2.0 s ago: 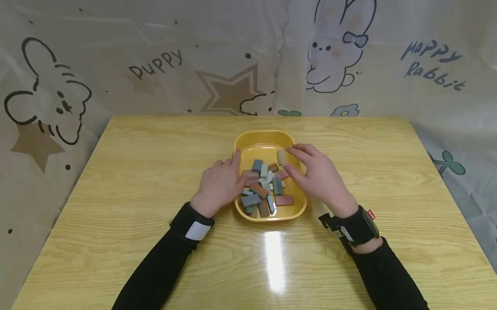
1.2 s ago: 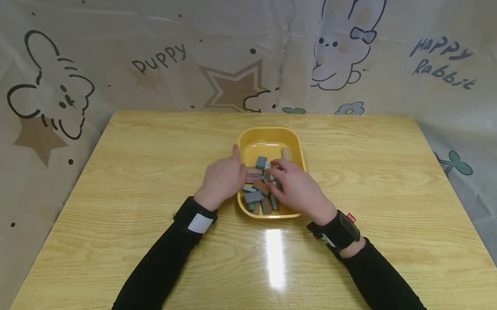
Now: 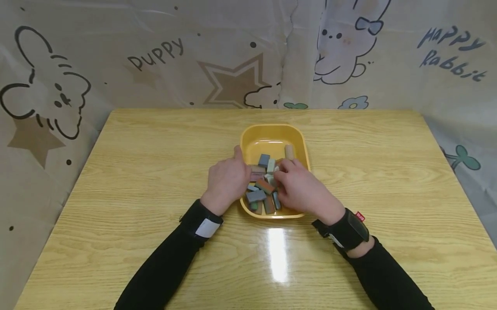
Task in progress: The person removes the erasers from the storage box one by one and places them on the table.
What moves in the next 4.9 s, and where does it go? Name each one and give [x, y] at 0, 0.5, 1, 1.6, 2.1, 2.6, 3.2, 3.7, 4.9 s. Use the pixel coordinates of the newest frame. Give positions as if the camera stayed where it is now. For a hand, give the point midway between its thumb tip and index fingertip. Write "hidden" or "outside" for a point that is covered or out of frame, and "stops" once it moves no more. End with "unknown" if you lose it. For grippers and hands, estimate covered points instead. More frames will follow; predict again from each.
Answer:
green cylindrical eraser: hidden [294, 179] [328, 152] [341, 157] [342, 161] stops
right hand: [273, 186] [281, 181] [323, 154] [335, 158] [334, 163] [317, 157] [271, 179] [259, 193] [266, 196]

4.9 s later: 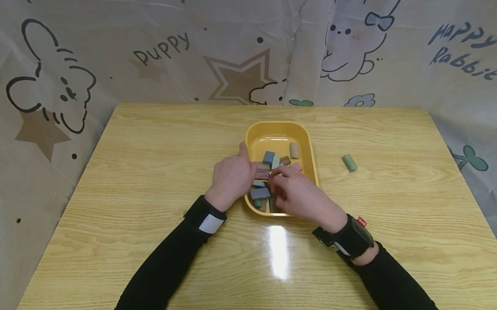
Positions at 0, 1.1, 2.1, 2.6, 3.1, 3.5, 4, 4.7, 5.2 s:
brown cylindrical eraser: [271, 183] [326, 155] [326, 160] stops
right hand: [271, 193] [317, 161] [318, 165] [314, 160] [295, 170] [276, 186] [274, 194] [272, 198] [279, 198]

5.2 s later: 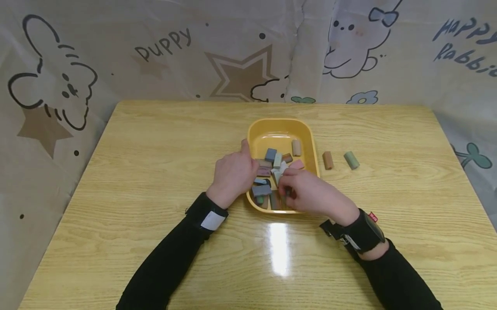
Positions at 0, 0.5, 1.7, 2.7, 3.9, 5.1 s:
light blue eraser: [287, 193] [297, 181] [347, 156] hidden [347, 176] [347, 176]
right hand: [281, 195] [289, 182] [334, 159] [322, 161] [282, 195] [285, 200]

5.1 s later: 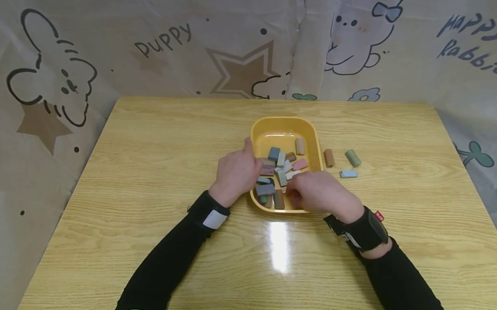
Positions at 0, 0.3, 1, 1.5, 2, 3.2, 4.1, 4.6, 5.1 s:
flat pink eraser: [296, 196] [297, 196] [297, 181] [315, 160] [356, 146] hidden [370, 161] stops
right hand: [286, 198] [289, 201] [290, 184] [309, 163] [344, 150] [353, 150] [273, 184] [256, 190] [258, 193]

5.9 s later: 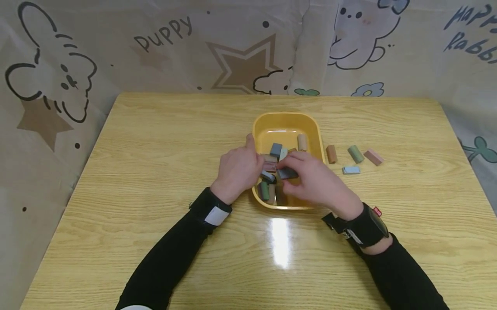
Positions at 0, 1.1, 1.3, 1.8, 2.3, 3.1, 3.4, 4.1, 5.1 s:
gray-blue rectangular eraser: [288, 173] [348, 147] [346, 148] [341, 151] stops
right hand: [276, 175] [334, 150] [334, 151] [329, 153] [332, 151] [289, 169] [276, 182] [275, 185] [277, 192]

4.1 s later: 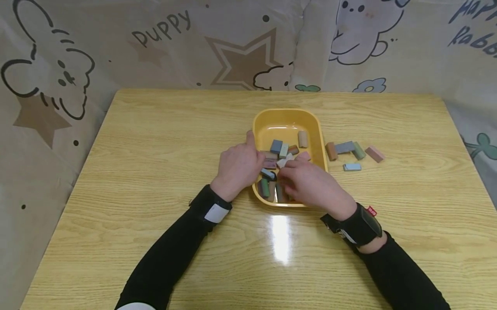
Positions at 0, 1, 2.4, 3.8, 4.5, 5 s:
brown and gray rectangular eraser: [281, 193] [281, 192] [357, 148] [344, 157] stops
pale green rectangular eraser: [284, 172] [284, 172] [284, 172] [284, 172] [284, 172] [289, 187]
right hand: [275, 183] [277, 189] [340, 151] [328, 152] [284, 180] [279, 188]

